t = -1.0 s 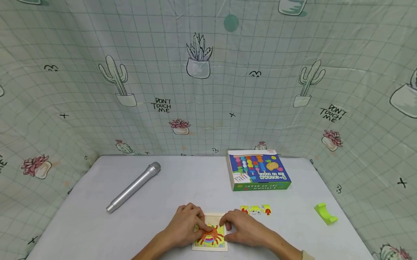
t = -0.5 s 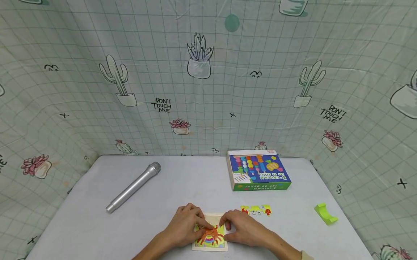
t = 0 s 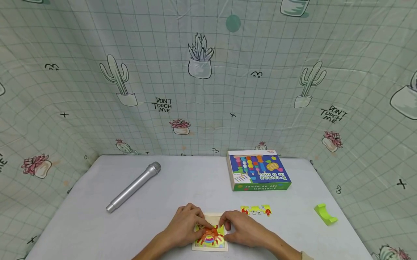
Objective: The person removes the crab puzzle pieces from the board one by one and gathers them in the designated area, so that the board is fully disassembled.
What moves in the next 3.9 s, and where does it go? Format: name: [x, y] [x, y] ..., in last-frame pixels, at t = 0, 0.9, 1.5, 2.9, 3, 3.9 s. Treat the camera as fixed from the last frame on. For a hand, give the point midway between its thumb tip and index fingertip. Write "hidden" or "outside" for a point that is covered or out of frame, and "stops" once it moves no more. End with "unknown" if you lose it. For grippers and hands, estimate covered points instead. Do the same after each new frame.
left hand: [211, 228] [212, 228] [212, 227] [217, 236] stops

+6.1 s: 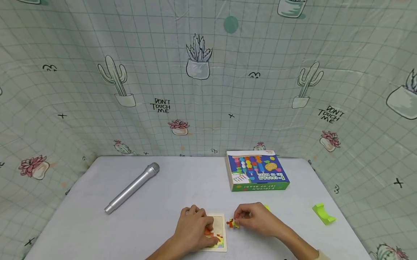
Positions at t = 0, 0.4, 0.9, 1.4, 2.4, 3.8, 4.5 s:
yellow puzzle piece with red crab legs: [233, 224] [254, 222] [269, 225] [271, 224] [268, 222] stops
right hand: [236, 219] [256, 217] [271, 221] [274, 218] [271, 216] [262, 216] [222, 224]

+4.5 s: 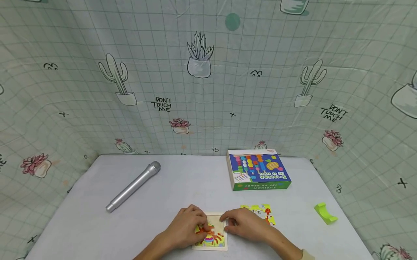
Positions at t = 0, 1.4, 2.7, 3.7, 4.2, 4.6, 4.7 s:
right hand: [223, 224] [212, 224] stops

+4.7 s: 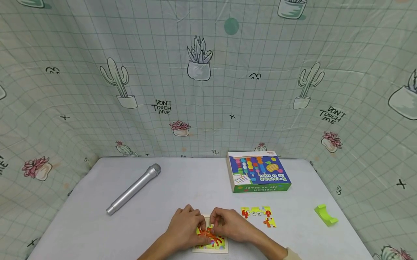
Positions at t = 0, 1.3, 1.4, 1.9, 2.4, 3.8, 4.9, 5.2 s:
orange crab body puzzle piece: [210, 231] [235, 229] [238, 229] [250, 229] [255, 228] [257, 225] stops
right hand: [213, 226] [235, 221] [238, 220] [248, 221] [253, 219] [255, 217] [259, 216] [259, 217]

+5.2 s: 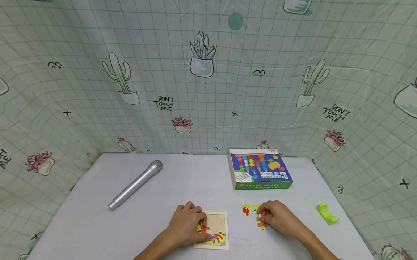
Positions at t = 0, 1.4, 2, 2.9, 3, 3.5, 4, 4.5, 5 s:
left hand: [209, 232] [206, 229] [204, 225] stops
right hand: [260, 215] [257, 216] [224, 223] [207, 227] stops

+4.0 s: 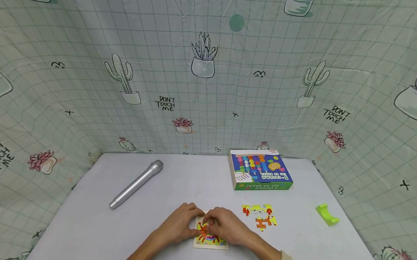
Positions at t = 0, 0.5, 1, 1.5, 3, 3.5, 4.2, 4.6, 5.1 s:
yellow puzzle piece with red crab legs: [203, 229] [202, 229] [202, 229] [203, 228] [242, 222] [249, 222] stops
right hand: [207, 225] [207, 224] [206, 225] [206, 224] [244, 218] [250, 217] stops

